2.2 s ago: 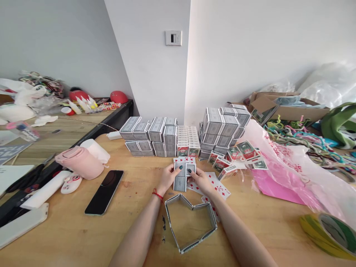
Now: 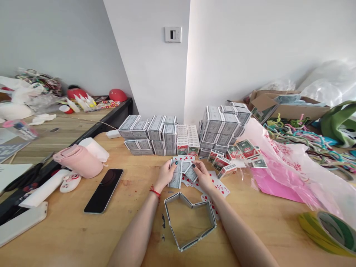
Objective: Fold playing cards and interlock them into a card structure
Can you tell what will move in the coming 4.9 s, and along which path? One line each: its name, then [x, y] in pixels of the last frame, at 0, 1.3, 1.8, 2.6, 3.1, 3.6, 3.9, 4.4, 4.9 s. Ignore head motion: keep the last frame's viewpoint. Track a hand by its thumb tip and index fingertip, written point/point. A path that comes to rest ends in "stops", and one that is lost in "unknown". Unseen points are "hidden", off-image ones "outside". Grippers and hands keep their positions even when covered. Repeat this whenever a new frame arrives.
left hand: [177, 164]/[177, 166] [179, 166]/[180, 167] [181, 168]/[179, 172] [186, 168]/[183, 161] [184, 167]/[183, 161] [184, 167]/[182, 160] [181, 167]/[182, 161] stops

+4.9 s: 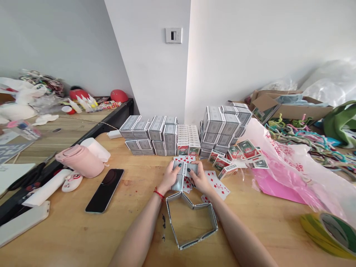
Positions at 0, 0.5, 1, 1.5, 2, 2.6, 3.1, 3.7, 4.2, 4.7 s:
interlocked grey-backed card piece: [179, 175] [180, 175] [180, 173] [178, 169] [176, 165] [175, 167] [173, 167] [173, 168] stops
folded grey-backed playing card: [192, 170] [193, 169] [191, 166] [189, 162] hidden hidden hidden hidden hidden hidden
red-suit playing card with grey back: hidden hidden hidden hidden [187, 180] [198, 166] [197, 166] [198, 165] [196, 168] [196, 169]
left hand: [180, 166]/[181, 161] [182, 166]/[183, 163] [180, 165]/[180, 162] [177, 162]/[176, 160] [170, 161]/[166, 160] [173, 161]/[171, 157] [172, 161]/[172, 160] [172, 162]/[172, 160] [173, 162]/[172, 162] [173, 163]/[171, 165]
right hand: [190, 170]/[192, 166] [192, 168]/[195, 163] [191, 168]/[192, 170] [197, 165]/[194, 164] [184, 189]/[188, 170] [199, 166]/[200, 166] [202, 166]/[201, 166] [201, 169]/[204, 160] [198, 169]/[199, 162] [198, 170]/[198, 165]

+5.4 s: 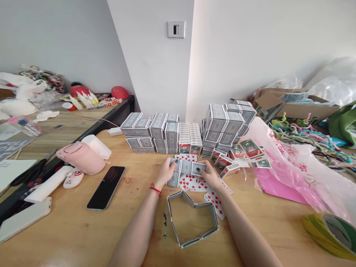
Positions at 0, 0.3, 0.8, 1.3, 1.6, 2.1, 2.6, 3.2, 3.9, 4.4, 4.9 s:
left hand: [176, 163]/[173, 165] [176, 164]/[174, 166] [180, 166]/[177, 162] [182, 168]/[181, 165] [182, 167]/[182, 162] [184, 170]/[180, 161] stops

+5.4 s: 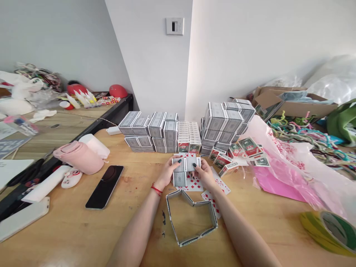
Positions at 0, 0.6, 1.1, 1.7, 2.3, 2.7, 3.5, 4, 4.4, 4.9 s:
interlocked grey-backed card piece: [181, 170] [187, 171] [181, 167] [183, 166] [183, 167] [183, 167] [183, 168] [182, 163] [182, 159] [177, 154]
left hand: [180, 163]/[181, 158] [181, 167]/[183, 159] [180, 164]/[182, 159] [186, 168]/[185, 161] [186, 168]/[185, 162] [186, 168]/[186, 161] [183, 164]/[186, 161] [175, 162]/[176, 165] [177, 162]/[178, 161] [175, 161]/[175, 156]
right hand: [196, 165]/[197, 163] [200, 167]/[199, 163] [196, 166]/[192, 164] [198, 164]/[194, 166] [196, 164]/[188, 160] [195, 164]/[186, 165] [195, 166]/[198, 179] [195, 166]/[192, 170] [183, 191]/[184, 172] [193, 171]/[195, 174]

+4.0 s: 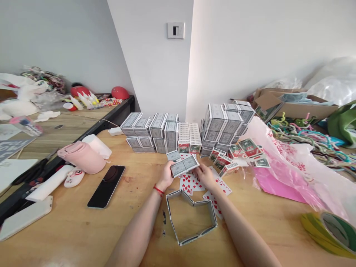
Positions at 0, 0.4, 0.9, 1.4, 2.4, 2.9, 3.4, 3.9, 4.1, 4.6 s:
interlocked grey-backed card piece: [182, 163] [182, 159] [178, 155] [177, 155] [181, 157] [181, 157] [182, 157] [183, 159] [182, 162] [183, 163]
red hearts playing card: hidden [186, 181] [188, 175] [195, 164] [192, 169] [194, 171] stops
left hand: [175, 162]/[176, 165] [178, 163]/[178, 161] [176, 161]/[175, 157] [174, 160]/[173, 156] [177, 161]/[177, 157] [179, 163]/[179, 158] [179, 163]/[179, 159] [176, 162]/[178, 160] [174, 165]/[176, 161] [178, 167]/[178, 163]
right hand: [195, 167]/[192, 171] [183, 191]/[184, 172] [193, 171]/[195, 174] [201, 164]/[200, 165] [199, 168]/[195, 167] [199, 169]/[195, 169] [200, 169]/[196, 171] [198, 166]/[195, 166] [197, 168]/[194, 168] [196, 169]/[196, 175]

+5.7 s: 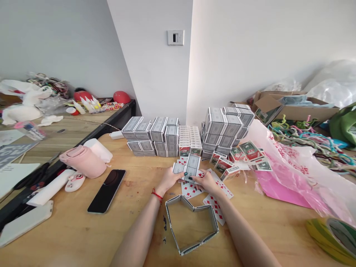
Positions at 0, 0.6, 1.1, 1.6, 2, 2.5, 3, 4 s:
left hand: [187, 174]/[185, 170] [182, 172]/[179, 162] [184, 173]/[179, 164] [184, 173]/[179, 164] [185, 173]/[179, 165] [184, 174]/[180, 165] [186, 174]/[181, 165] [189, 174]/[189, 177]
right hand: [191, 177]/[194, 177] [195, 171]/[197, 175] [195, 170]/[196, 171] [194, 169]/[194, 174] [193, 171]/[194, 173] [191, 171]/[192, 173] [191, 171]/[192, 173] [196, 170]/[191, 166]

